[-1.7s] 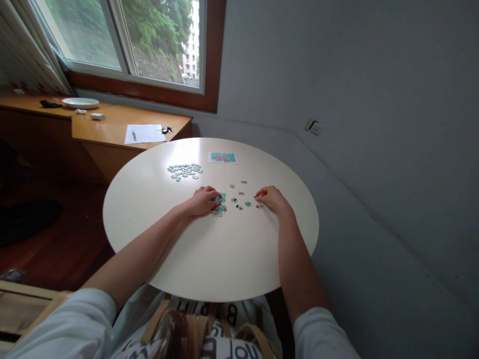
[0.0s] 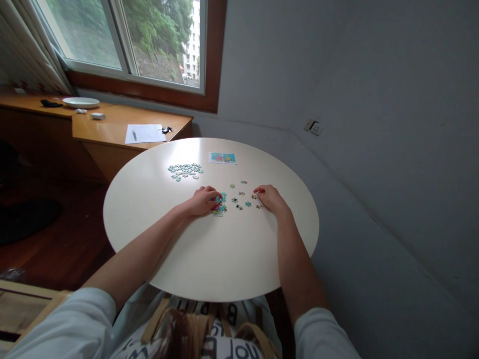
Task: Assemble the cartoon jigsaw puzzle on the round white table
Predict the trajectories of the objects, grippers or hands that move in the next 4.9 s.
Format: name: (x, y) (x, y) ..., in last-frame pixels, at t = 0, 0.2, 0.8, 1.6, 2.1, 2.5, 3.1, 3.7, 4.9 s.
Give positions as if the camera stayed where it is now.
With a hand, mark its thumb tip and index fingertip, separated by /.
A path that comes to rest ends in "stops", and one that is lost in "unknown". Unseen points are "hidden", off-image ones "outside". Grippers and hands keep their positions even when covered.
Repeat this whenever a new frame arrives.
right hand: (258, 194)/(253, 193) (257, 195)/(252, 194) (254, 194)/(249, 193) (263, 184)/(256, 181) (265, 183)/(259, 180) (277, 181)/(274, 174) (285, 179)/(287, 171) (277, 191)/(276, 185) (273, 193)/(274, 192)

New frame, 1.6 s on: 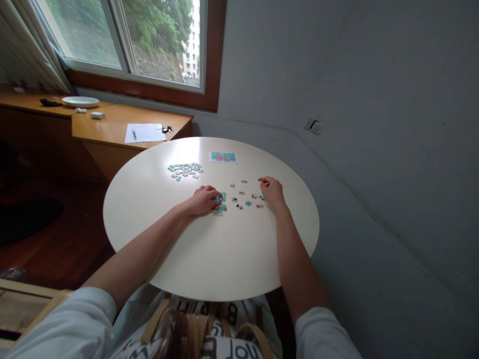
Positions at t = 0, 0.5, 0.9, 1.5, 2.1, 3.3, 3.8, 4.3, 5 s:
teal puzzle piece: hidden hidden (272, 192) (272, 192) (272, 192) (273, 192) (273, 191) (271, 190) (250, 185)
right hand: (263, 184)/(257, 181) (265, 183)/(259, 179) (278, 181)/(274, 174) (285, 179)/(287, 171) (277, 190)/(276, 184) (273, 193)/(274, 192) (272, 193)/(275, 192) (271, 192)/(272, 190) (251, 186)/(249, 186)

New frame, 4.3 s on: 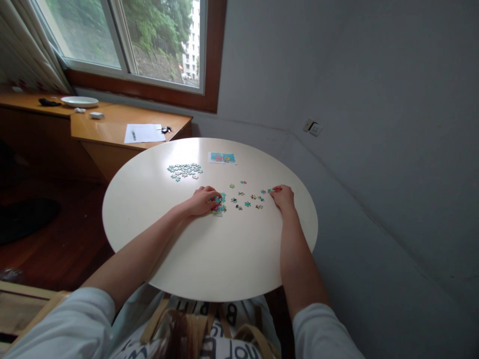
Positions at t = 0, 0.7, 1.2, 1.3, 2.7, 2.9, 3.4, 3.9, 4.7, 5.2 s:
teal puzzle piece: (270, 190) (249, 186) (249, 187) (249, 185) (224, 200) (225, 201) (224, 201) (224, 201) (225, 200) hidden
right hand: (271, 193)/(272, 191) (250, 187)/(248, 187) (250, 189)/(248, 189) (250, 186)/(249, 187) (226, 201)/(224, 201) (225, 202)/(224, 203) (224, 202)/(224, 203) (225, 202)/(223, 203) (226, 198)/(226, 200) (234, 191)/(233, 193)

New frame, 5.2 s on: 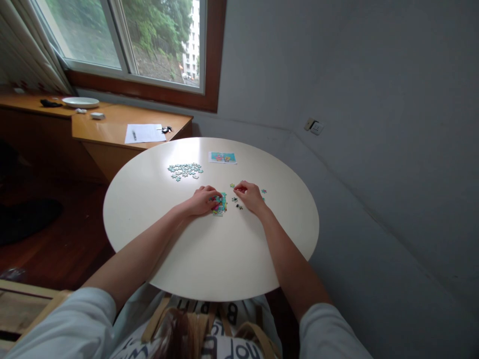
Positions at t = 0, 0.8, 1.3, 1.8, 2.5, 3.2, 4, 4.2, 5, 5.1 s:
teal and black puzzle piece: (234, 199) (234, 199) (234, 199) (234, 199) (234, 199) (236, 197) (225, 201) stops
right hand: (235, 190)/(234, 192) (234, 192)/(233, 193) (235, 192)/(234, 193) (251, 182)/(251, 183) (237, 199)/(234, 195) (237, 200)/(235, 198) (227, 199)/(226, 200) (227, 201)/(225, 202) stops

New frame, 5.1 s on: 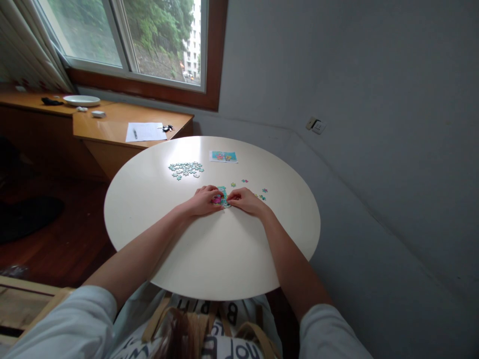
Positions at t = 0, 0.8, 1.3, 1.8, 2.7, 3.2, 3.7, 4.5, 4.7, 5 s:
right hand: (227, 202)/(227, 203) (227, 203)/(228, 203) (228, 197)/(231, 197) (236, 209)/(234, 205) stops

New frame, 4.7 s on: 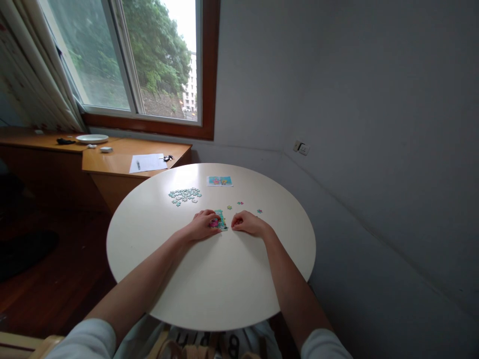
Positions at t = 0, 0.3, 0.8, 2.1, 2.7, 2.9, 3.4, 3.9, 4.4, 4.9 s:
black and cream puzzle piece: (237, 226) (237, 226) (237, 226) (237, 226) (237, 226) (240, 222) (240, 222) (239, 220) (240, 207) (240, 204)
right hand: (234, 229)/(232, 229) (233, 228)/(232, 229) (234, 223)/(232, 223) (237, 217)/(235, 207) (237, 226)/(237, 216) (239, 222)/(239, 220) (239, 224)/(239, 222) (238, 222)/(237, 221) (240, 208)/(237, 210) (243, 208)/(236, 204)

